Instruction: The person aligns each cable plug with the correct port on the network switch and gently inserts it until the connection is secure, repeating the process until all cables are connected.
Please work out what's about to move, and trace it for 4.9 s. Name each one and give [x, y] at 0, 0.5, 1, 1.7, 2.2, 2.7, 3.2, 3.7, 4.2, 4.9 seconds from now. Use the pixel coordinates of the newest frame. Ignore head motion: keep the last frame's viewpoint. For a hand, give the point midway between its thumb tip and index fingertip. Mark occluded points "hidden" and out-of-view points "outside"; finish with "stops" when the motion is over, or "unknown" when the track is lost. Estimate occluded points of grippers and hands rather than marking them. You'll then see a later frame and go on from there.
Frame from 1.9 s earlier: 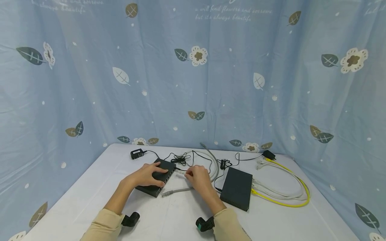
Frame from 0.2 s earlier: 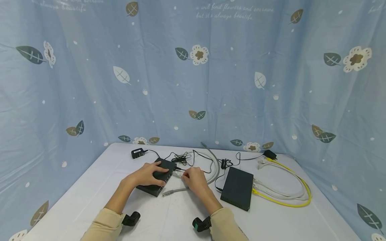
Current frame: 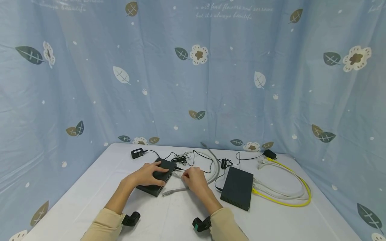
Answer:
right hand: [180, 178] [179, 178] [179, 179] [178, 179] [178, 179] [179, 178] [178, 178] [178, 178] [177, 182] [175, 187]

